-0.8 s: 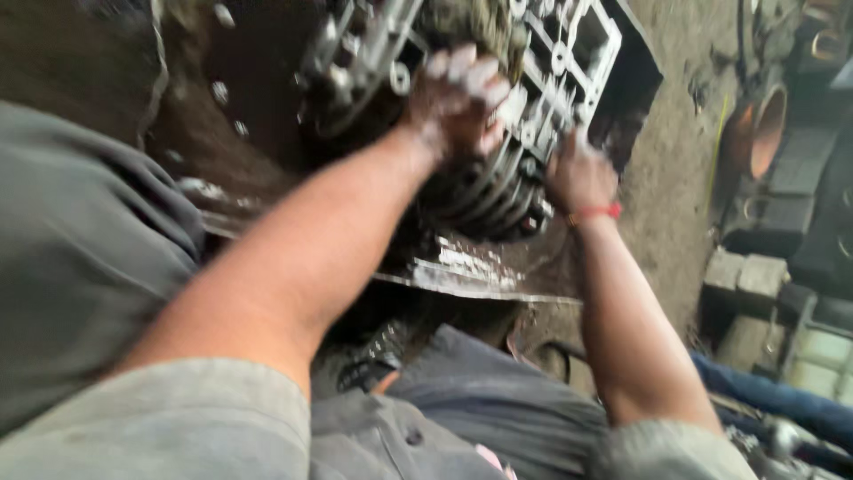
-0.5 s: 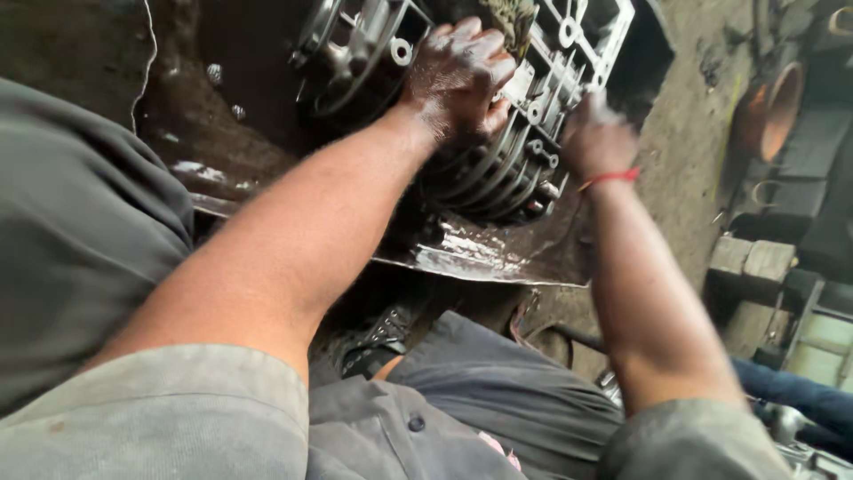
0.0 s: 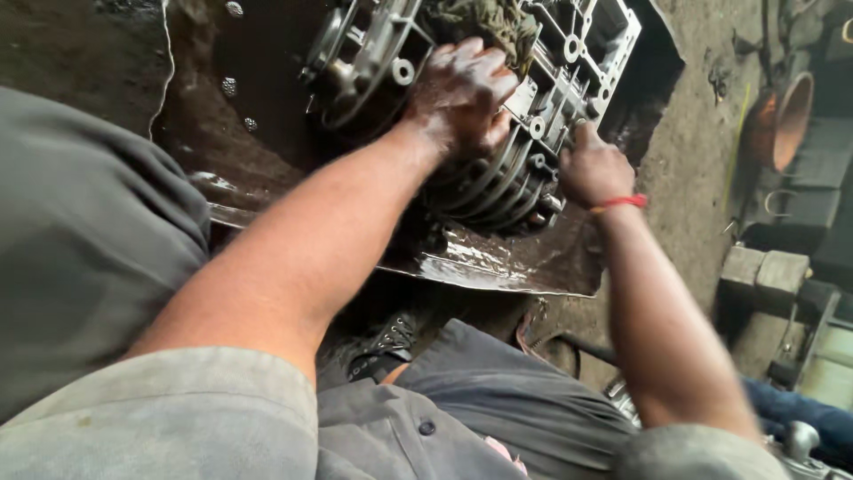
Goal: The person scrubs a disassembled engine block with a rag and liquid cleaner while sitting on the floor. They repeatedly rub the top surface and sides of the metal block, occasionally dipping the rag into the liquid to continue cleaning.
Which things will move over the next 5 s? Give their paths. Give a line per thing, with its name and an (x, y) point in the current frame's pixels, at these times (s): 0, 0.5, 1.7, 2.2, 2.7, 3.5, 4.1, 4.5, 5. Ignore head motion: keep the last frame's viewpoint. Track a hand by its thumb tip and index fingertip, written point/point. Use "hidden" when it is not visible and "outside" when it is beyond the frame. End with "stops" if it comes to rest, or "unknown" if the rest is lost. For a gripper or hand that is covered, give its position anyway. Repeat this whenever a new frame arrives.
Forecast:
small flat black scrubbing tool: hidden hidden hidden hidden (602, 187) (590, 132) (579, 130) (574, 130) (568, 134)
right hand: (565, 150)/(582, 138) (568, 147)/(578, 127) (567, 149)/(580, 137) (604, 164)/(601, 171) (599, 198)/(619, 177) (591, 140)/(594, 121) (583, 133)/(593, 124) (581, 132)/(586, 121) (565, 136)/(579, 137)

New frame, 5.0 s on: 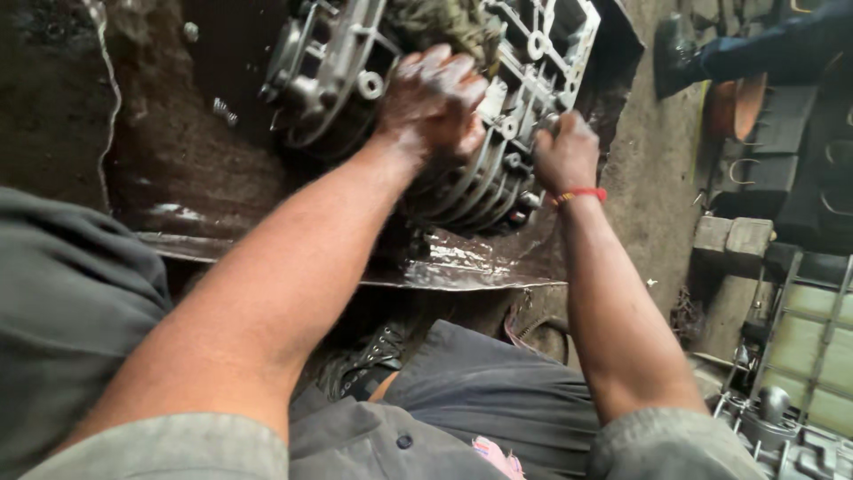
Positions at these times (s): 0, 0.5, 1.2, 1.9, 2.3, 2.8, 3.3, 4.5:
small flat black scrubbing tool: (546, 129) (539, 135) (537, 134) (534, 132) (539, 134) hidden hidden (564, 116)
right hand: (543, 130)/(558, 129) (536, 138)/(548, 131) (542, 133)/(547, 128) (531, 137)/(543, 129) (537, 141)/(550, 131) (538, 131)/(555, 117) (535, 115)/(552, 101) (563, 116)/(570, 120)

